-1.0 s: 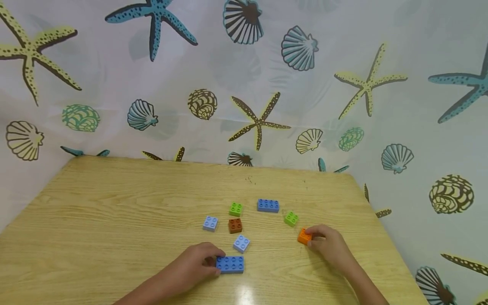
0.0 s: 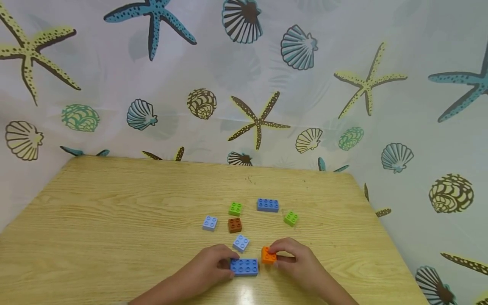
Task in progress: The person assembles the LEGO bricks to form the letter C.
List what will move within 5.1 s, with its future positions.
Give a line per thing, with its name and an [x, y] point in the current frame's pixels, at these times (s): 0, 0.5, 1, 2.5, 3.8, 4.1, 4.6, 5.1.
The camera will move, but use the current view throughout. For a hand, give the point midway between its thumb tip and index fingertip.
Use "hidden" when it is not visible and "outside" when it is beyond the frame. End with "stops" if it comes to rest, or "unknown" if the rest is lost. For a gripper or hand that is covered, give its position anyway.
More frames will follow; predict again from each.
light blue square brick: [241, 243] [241, 243] [241, 243] [242, 244] [238, 248] [236, 253] [236, 257] [236, 259]
left hand: [227, 256] [230, 255] [232, 255] [227, 234] [230, 237] [229, 243] [229, 248] [230, 250]

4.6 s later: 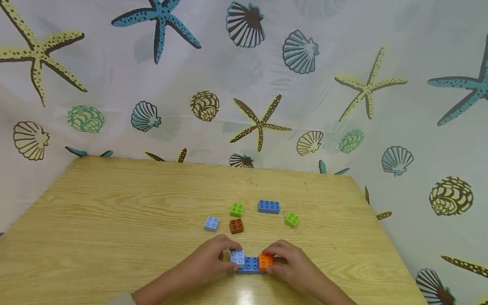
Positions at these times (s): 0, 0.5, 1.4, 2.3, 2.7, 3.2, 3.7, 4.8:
light blue square brick: [211, 224] [211, 224] [211, 224] [212, 223] [212, 224] [212, 228] [222, 238] [240, 254]
left hand: [230, 249] [231, 251] [232, 251] [205, 214] [204, 217] [205, 219] [215, 229] [231, 244]

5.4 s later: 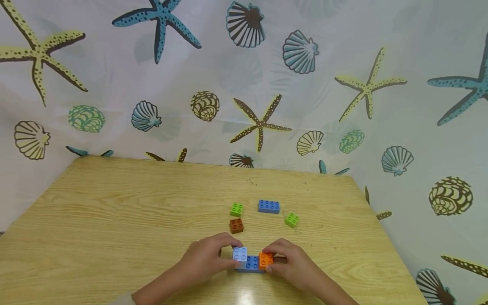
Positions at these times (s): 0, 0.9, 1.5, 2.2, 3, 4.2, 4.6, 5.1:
brown square brick: [236, 225] [236, 225] [236, 225] [237, 226] [239, 240] [241, 250] stops
left hand: [231, 245] [226, 229] [226, 215] [228, 217] [228, 229] [232, 240] stops

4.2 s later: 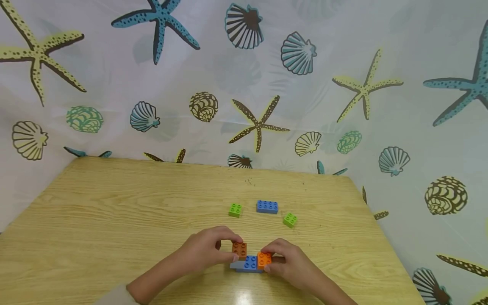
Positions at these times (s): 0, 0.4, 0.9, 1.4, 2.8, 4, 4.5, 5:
lime green square brick: [236, 209] [236, 209] [236, 209] [236, 209] [236, 211] [236, 229] [239, 241] [241, 245]
left hand: [231, 240] [231, 240] [231, 240] [226, 217] [227, 206] [228, 220] [232, 232] [234, 236]

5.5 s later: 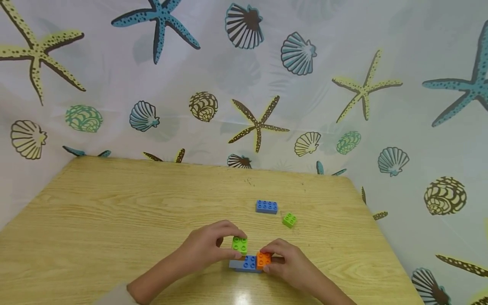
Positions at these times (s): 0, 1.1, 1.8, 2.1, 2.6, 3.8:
right hand: [246, 249] [230, 235] [228, 235] [229, 234] [245, 213] [253, 201]

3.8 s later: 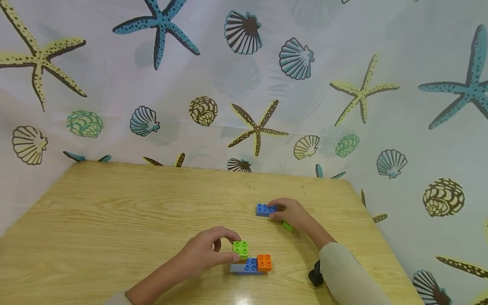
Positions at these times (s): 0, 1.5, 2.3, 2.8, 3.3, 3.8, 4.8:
long blue 2x4 brick: [266, 210] [264, 226] [258, 243] stops
left hand: [229, 239] [229, 239] [228, 239] [227, 239] [228, 239] [228, 238] [238, 234]
right hand: [253, 205] [250, 219] [246, 237] [245, 239] [245, 239] [244, 240] [260, 218]

